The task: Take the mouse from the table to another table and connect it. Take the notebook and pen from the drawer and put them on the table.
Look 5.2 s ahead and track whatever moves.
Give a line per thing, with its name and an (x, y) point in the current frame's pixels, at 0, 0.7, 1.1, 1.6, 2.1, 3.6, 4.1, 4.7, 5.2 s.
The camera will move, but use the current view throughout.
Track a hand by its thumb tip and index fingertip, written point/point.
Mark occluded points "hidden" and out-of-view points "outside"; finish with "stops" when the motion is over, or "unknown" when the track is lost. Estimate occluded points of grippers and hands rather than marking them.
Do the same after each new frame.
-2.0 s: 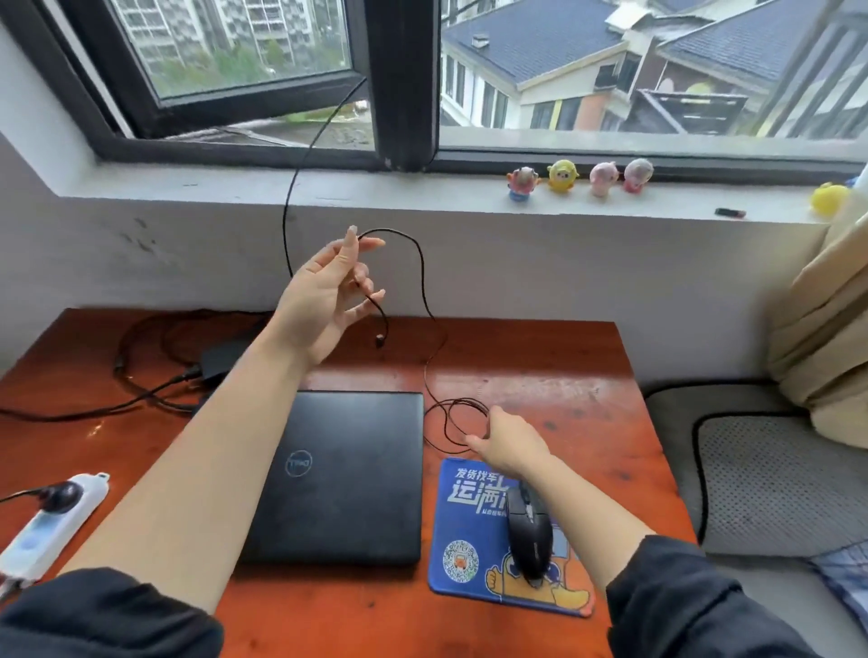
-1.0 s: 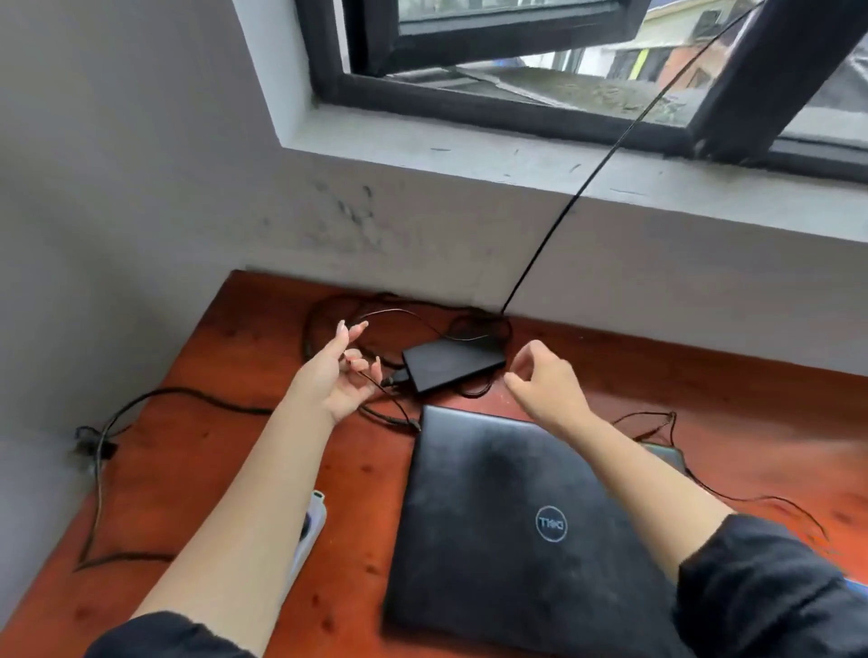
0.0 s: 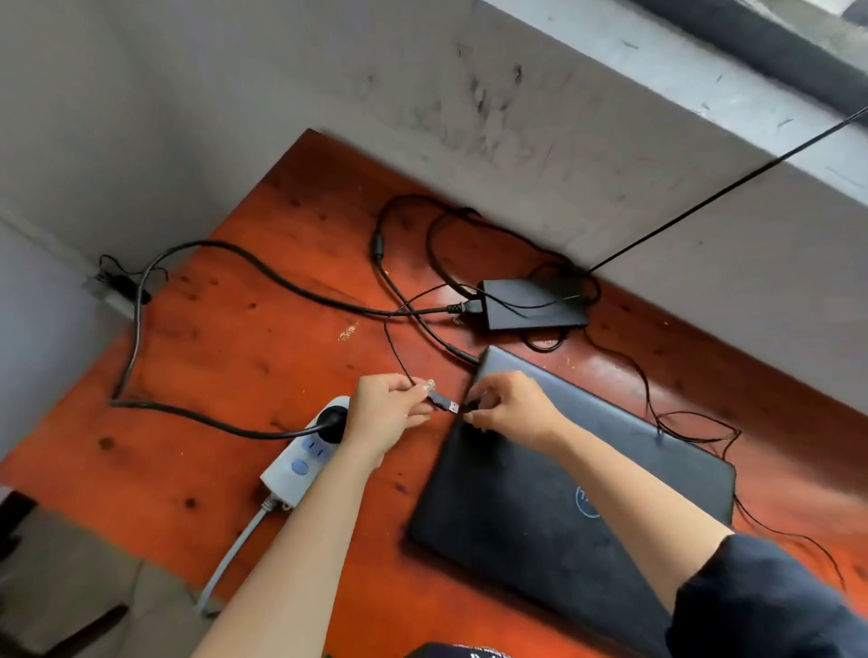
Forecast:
thin black mouse cable with USB plug: (437, 400) (432, 415) (437, 416) (439, 419) (438, 420) hidden hidden hidden hidden
left hand: (430, 382)/(430, 394) (425, 397)/(430, 404) (431, 394)/(427, 401) (434, 398)/(429, 409) (432, 401)/(428, 414) unknown
right hand: (466, 415)/(468, 409) (479, 393)/(503, 417) (485, 401)/(501, 417) (476, 415)/(500, 419) (480, 402)/(499, 416) outside unknown

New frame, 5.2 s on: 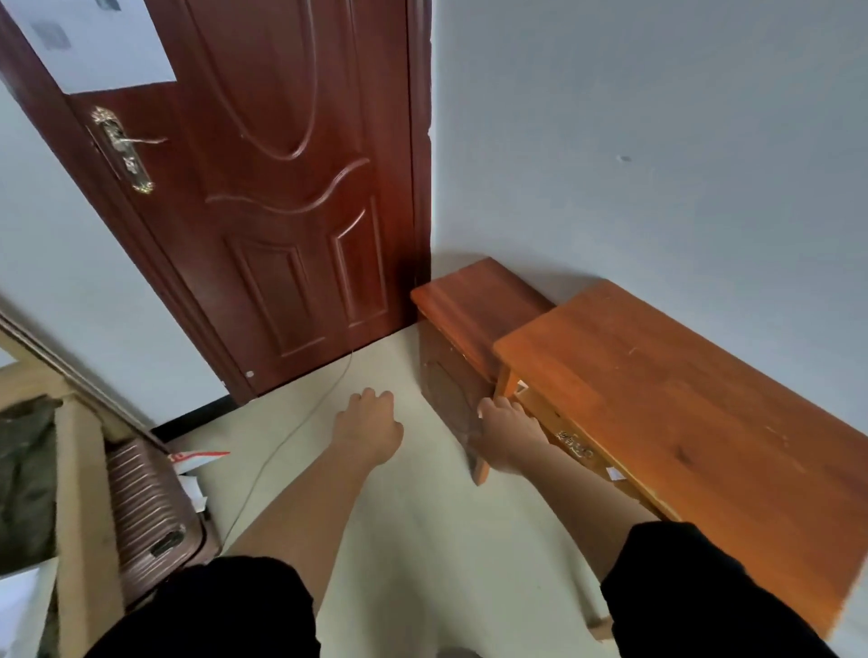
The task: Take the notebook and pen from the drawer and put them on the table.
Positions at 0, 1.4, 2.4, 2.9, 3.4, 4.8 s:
wooden drawer with red-brown front: (454, 355) (454, 355) (447, 348) (438, 352) (419, 361) (422, 367)
left hand: (392, 415)/(387, 403) (413, 329)/(406, 316) (422, 320)/(422, 304) (412, 323)/(411, 313) (391, 340)/(391, 327) (394, 348)/(395, 332)
right hand: (469, 429)/(478, 412) (472, 392)/(484, 401) (469, 382)/(492, 387) (465, 384)/(476, 390) (451, 408)/(454, 411) (452, 421)/(456, 416)

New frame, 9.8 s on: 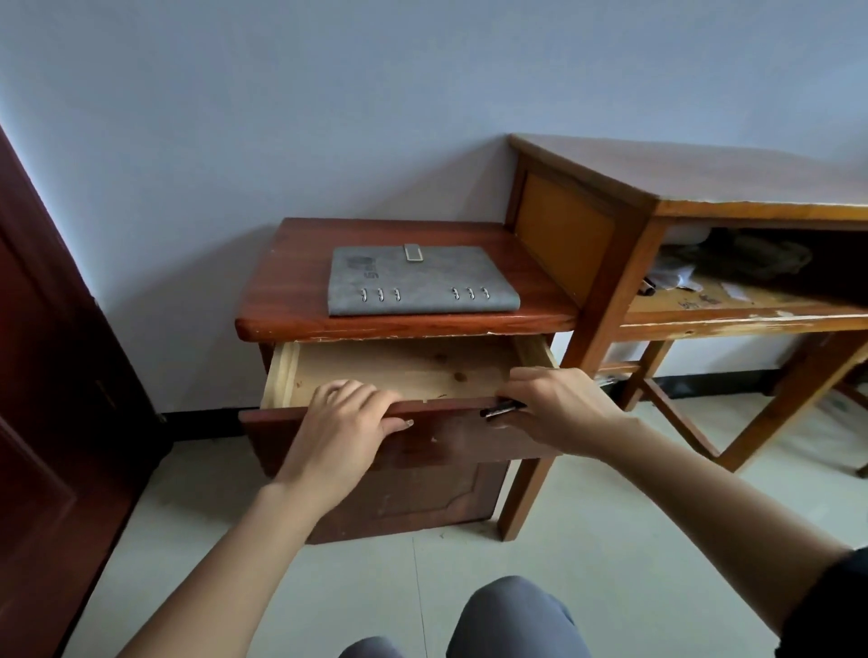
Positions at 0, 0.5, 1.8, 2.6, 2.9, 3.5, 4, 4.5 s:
wooden drawer with red-brown front: (420, 414) (422, 370) (441, 354) (441, 354) hidden hidden hidden hidden
gray ring-bound notebook: (419, 279) (419, 279) (419, 275) (418, 300) (525, 109) outside outside outside
black and silver pen: (510, 408) (502, 350) (472, 250) (488, 266) (677, 92) hidden hidden hidden
left hand: (402, 425)/(392, 403) (391, 365)/(361, 361) (415, 286)/(438, 334) (399, 326)/(402, 314) (495, 178)/(508, 167) outside outside outside
right hand: (493, 414)/(494, 396) (475, 353)/(509, 349) (456, 250)/(467, 256) (490, 276)/(500, 281) (650, 92)/(658, 165) outside unknown

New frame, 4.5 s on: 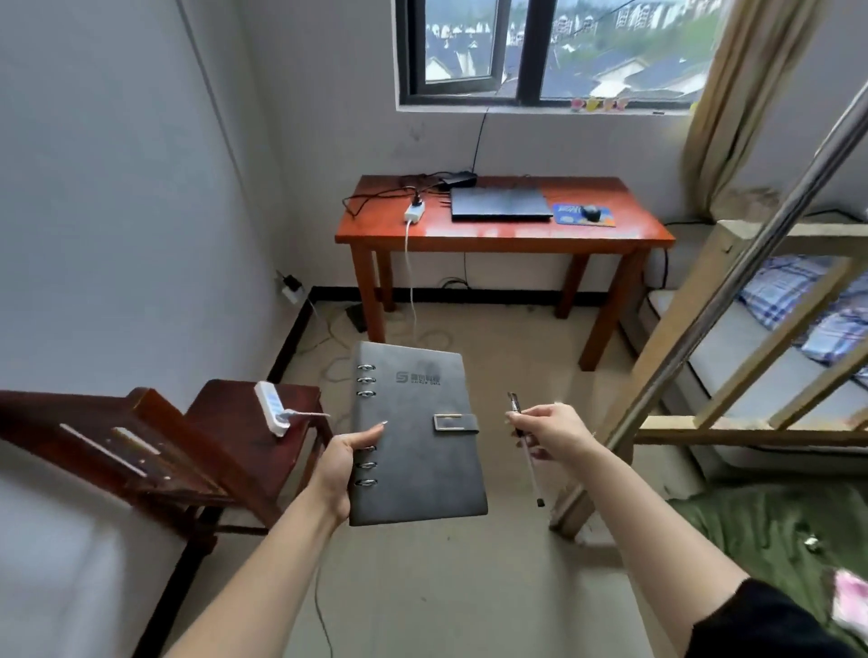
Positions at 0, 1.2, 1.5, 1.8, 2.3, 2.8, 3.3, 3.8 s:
gray ring-bound notebook: (416, 431) (557, 182) (576, 166) (589, 169) (585, 177) stops
black and silver pen: (526, 449) (599, 195) (608, 188) (617, 176) (609, 186) (606, 183) (612, 184) (605, 189)
left hand: (392, 435)/(407, 441) (546, 180)/(552, 182) (563, 163)/(569, 167) (581, 166)/(578, 171) (578, 174)/(570, 183) (570, 180)/(570, 176) (569, 181)/(560, 186) (572, 185)/(559, 183)
right hand: (507, 415)/(508, 425) (598, 185)/(597, 186) (606, 177)/(604, 180) (613, 170)/(612, 172) (604, 180)/(604, 184) (602, 175)/(601, 179) (608, 177)/(608, 179) (603, 184)/(605, 184)

